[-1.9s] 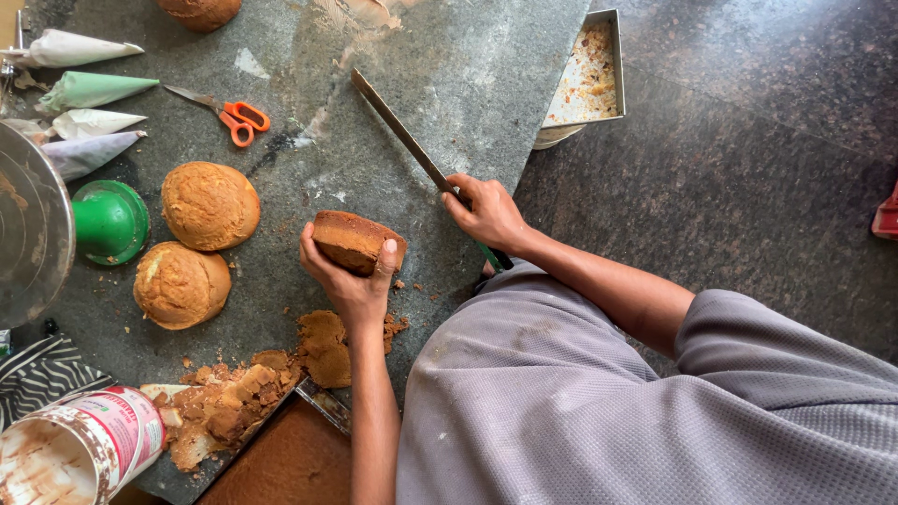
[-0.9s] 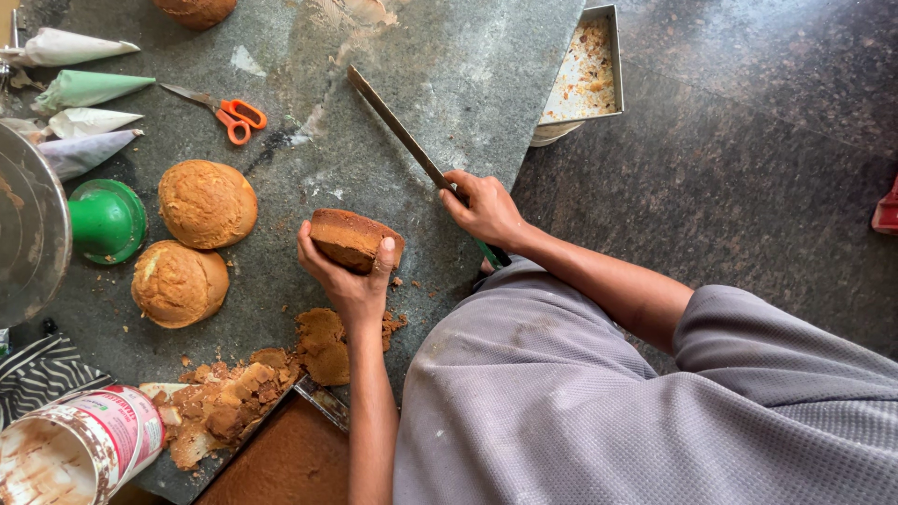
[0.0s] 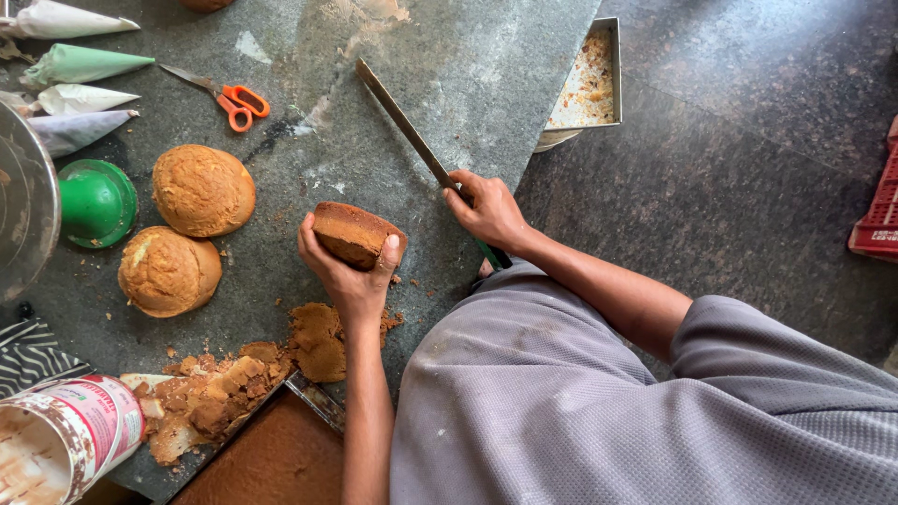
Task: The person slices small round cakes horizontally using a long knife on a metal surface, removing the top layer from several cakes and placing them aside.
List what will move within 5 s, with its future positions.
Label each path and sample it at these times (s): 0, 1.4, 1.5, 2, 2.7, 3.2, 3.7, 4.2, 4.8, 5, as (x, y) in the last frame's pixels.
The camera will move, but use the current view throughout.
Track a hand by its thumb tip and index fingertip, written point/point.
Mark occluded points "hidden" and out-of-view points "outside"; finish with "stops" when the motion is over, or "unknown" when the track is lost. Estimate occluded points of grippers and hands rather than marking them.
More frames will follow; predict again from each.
small round brown cake: (358, 234) (360, 238) (357, 235) (361, 235) (352, 236) (331, 239) (311, 279) (309, 236) (320, 243) (325, 248)
long knife with green handle: (428, 157) (435, 163) (434, 162) (443, 167) (434, 158) (355, 99) (349, 98) (362, 101) (351, 176) (338, 233)
left hand: (394, 244)/(306, 217) (403, 247)/(313, 223) (401, 243)/(311, 220) (406, 245)/(319, 222) (411, 241)/(314, 226) (383, 227)/(291, 243) (340, 261)/(265, 292) (325, 222)/(265, 251) (336, 236)/(275, 252) (293, 252)/(280, 258)
right hand: (447, 193)/(447, 180) (449, 194)/(455, 177) (451, 192)/(455, 177) (456, 195)/(458, 189) (451, 191)/(458, 183) (390, 126)/(388, 117) (398, 125)/(396, 121) (396, 121)/(395, 116) (389, 177)/(376, 169) (376, 230)/(354, 225)

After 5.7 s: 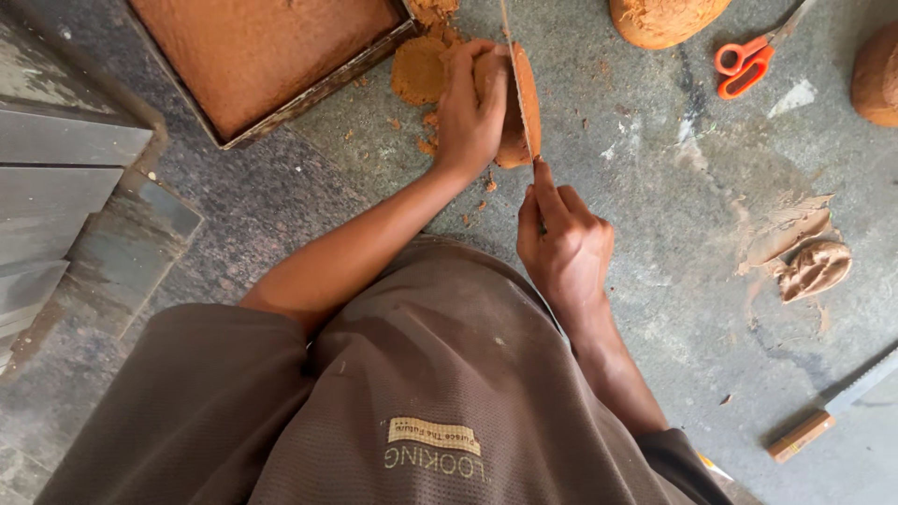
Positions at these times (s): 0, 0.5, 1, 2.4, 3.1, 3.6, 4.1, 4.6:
long knife with green handle: (528, 137) (532, 97) (524, 99) (537, 125) (541, 132) (525, 123) (526, 123) (524, 115)
left hand: (499, 60)/(492, 45) (514, 52)/(496, 49) (506, 48)/(497, 51) (495, 42)/(496, 48) (490, 46)/(493, 58) (492, 52)/(485, 46) (502, 54)/(488, 40) (497, 48)/(484, 37)
right hand: (533, 193)/(539, 163) (535, 165)/(540, 137) (533, 166)/(536, 140) (540, 171)/(544, 144) (550, 179)/(549, 155) (535, 197)/(542, 165) (531, 202)/(539, 171) (528, 181)/(532, 151)

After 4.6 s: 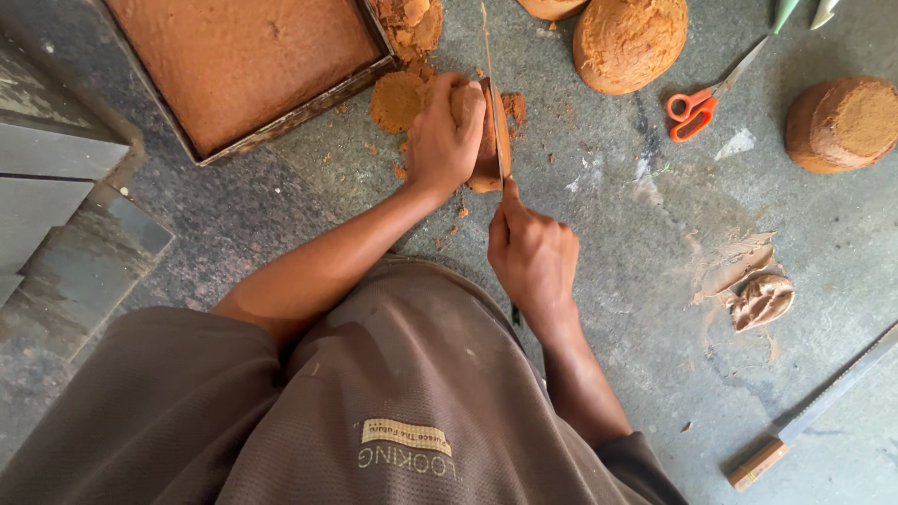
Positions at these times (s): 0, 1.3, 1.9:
small round brown cake: (487, 135) (470, 134) (469, 129)
long knife with green handle: (500, 151) (488, 168) (481, 164)
left hand: (477, 91)/(465, 79) (447, 88)/(442, 74) (440, 71)/(442, 70)

